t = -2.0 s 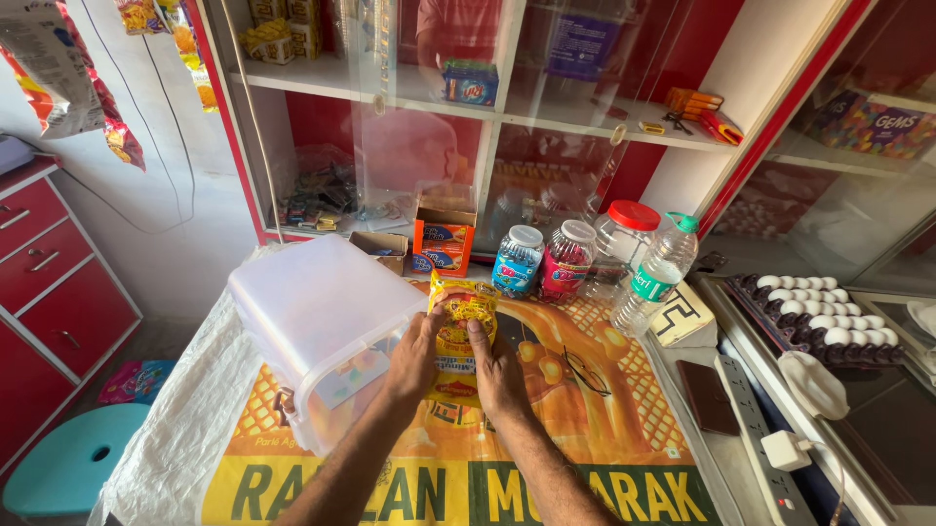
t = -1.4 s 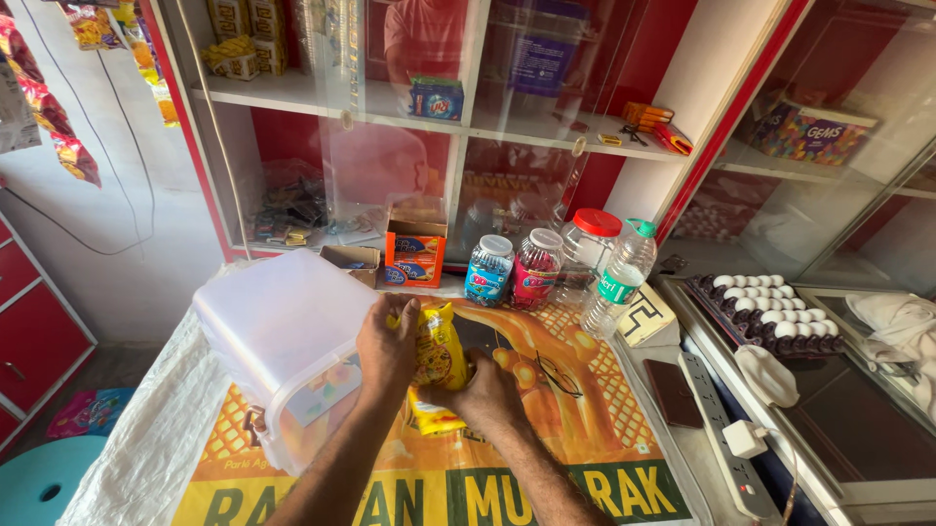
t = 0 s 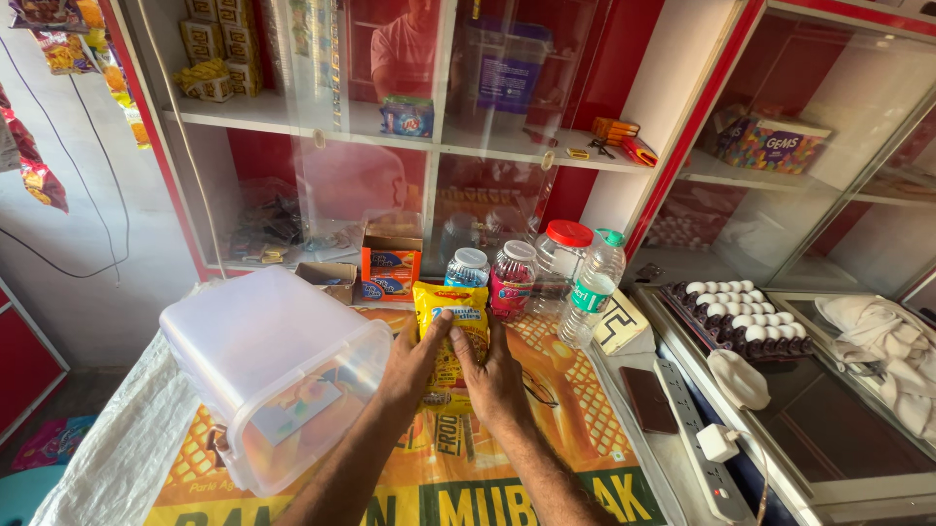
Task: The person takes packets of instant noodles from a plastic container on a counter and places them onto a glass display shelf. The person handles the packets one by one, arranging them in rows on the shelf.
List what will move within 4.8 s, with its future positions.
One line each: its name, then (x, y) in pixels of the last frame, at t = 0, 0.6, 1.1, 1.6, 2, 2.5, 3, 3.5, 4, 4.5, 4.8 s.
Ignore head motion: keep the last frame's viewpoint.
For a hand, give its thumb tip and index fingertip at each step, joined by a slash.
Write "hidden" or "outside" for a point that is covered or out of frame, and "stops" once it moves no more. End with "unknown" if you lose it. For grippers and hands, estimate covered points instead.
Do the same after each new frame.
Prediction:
yellow Maggi noodle packet: (450, 345) (464, 335) (427, 394) outside outside hidden hidden hidden hidden outside outside
left hand: (442, 315)/(450, 320) (451, 308)/(465, 307) (425, 330)/(439, 331) (547, 460)/(558, 481) outside unknown
right hand: (458, 333)/(480, 313) (474, 345)/(481, 339) (418, 402)/(459, 386) (576, 502)/(573, 495) outside unknown

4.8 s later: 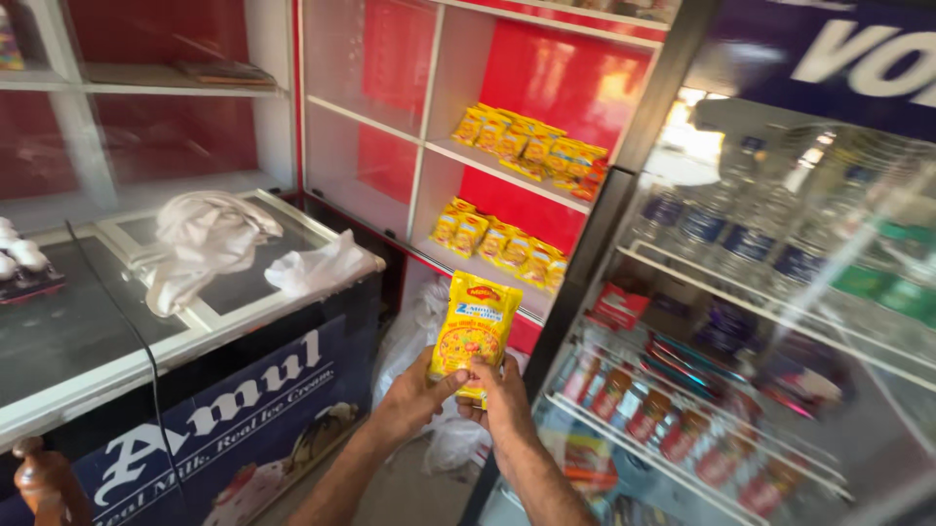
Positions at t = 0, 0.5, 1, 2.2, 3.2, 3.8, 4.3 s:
yellow Maggi noodle packet: (474, 336) (452, 259) (457, 253) (497, 249) stops
left hand: (467, 375)/(453, 356) (440, 283)/(433, 267) (438, 264)/(436, 249) (478, 263)/(482, 248) (468, 270)/(472, 258) (422, 253)/(428, 237) (334, 243)/(334, 226)
right hand: (478, 358)/(480, 355) (446, 272)/(456, 267) (445, 260)/(461, 259) (487, 258)/(505, 253) (471, 265)/(490, 254) (424, 231)/(434, 212) (360, 227)/(368, 208)

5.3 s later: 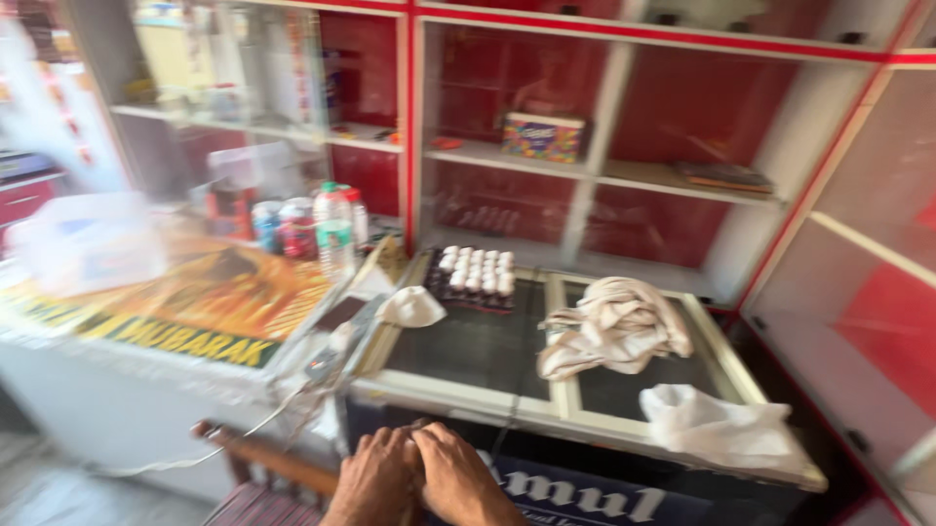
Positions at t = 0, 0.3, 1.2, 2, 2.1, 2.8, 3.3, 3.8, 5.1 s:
left hand: (408, 476)/(409, 434) outside/(318, 495) outside outside outside outside outside outside outside
right hand: (421, 471)/(419, 437) outside/(331, 495) outside outside outside outside outside outside outside

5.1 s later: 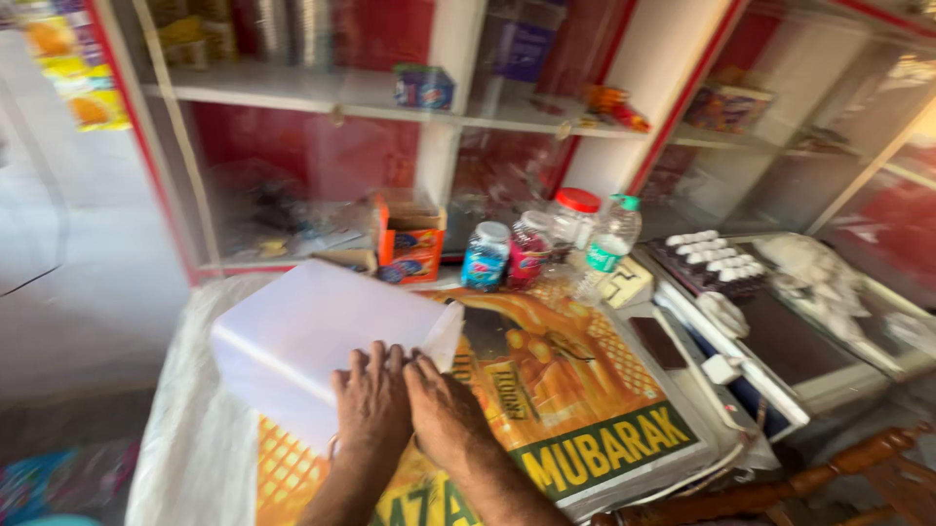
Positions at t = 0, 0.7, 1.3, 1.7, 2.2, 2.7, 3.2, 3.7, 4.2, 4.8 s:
left hand: (398, 391)/(395, 356) (371, 370)/(363, 364) (407, 361)/(398, 347) (418, 374)/(412, 355) (530, 464)/(535, 435) outside outside outside outside outside
right hand: (425, 407)/(412, 366) (432, 399)/(427, 377) (408, 399)/(411, 372) (405, 404)/(415, 375) (491, 463)/(510, 427) outside outside outside outside outside

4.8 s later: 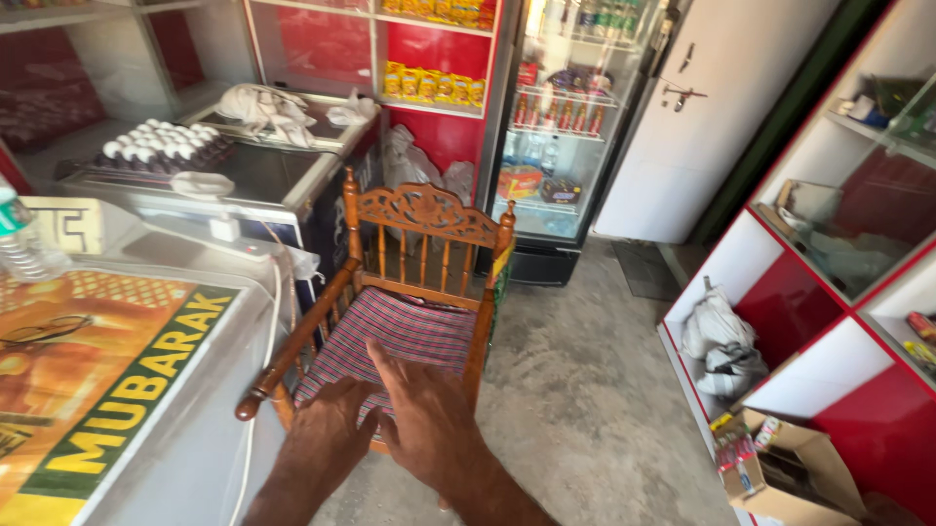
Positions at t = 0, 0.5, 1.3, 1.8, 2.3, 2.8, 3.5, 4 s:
left hand: (375, 415)/(374, 384) (284, 417)/(289, 389) (192, 407)/(200, 389) (195, 424)/(198, 408) (291, 434)/(296, 409) (470, 449)/(488, 415) outside/(742, 516) (834, 500)/(841, 487)
right hand: (379, 421)/(379, 341) (288, 426)/(285, 351) (210, 438)/(208, 379) (188, 455)/(184, 392) (282, 439)/(282, 400) (511, 472)/(527, 432) outside/(825, 521) (893, 514)/(901, 487)

